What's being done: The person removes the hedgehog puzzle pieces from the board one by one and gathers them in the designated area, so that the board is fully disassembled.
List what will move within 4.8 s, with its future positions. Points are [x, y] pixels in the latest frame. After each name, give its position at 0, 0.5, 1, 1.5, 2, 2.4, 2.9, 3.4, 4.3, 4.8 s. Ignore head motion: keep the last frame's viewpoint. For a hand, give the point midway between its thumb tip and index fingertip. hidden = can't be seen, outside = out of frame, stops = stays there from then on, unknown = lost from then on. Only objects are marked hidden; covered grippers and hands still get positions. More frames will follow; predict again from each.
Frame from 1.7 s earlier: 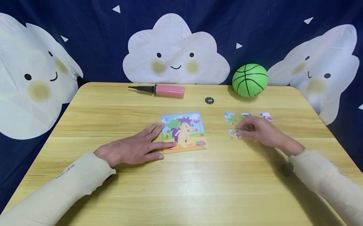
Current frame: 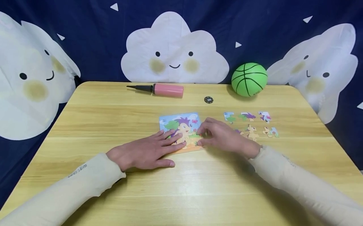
green and orange puzzle piece with purple rock: [195, 139] [195, 138] [235, 130] [274, 145] [283, 150] stops
right hand: [197, 140] [199, 139] [239, 127] [280, 140] [286, 147] [283, 149] [281, 142] [231, 139] [184, 142] [185, 141]

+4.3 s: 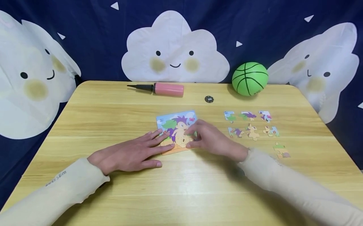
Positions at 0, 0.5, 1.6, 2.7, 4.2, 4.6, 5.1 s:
beige hedgehog belly puzzle piece: [182, 141] [183, 140] [248, 138] [261, 152] stops
right hand: [185, 142] [186, 140] [255, 135] [265, 148] [264, 150] [250, 139] [202, 141]

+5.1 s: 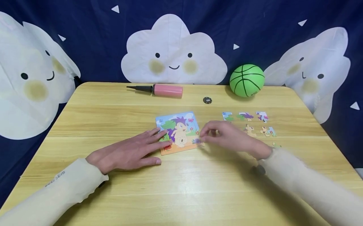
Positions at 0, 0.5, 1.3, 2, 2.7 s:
green and orange puzzle piece with red patch: [167, 143] [167, 143] [166, 142] [229, 135] [239, 150]
right hand: [201, 140] [174, 142] [172, 142] [231, 134] [242, 150]

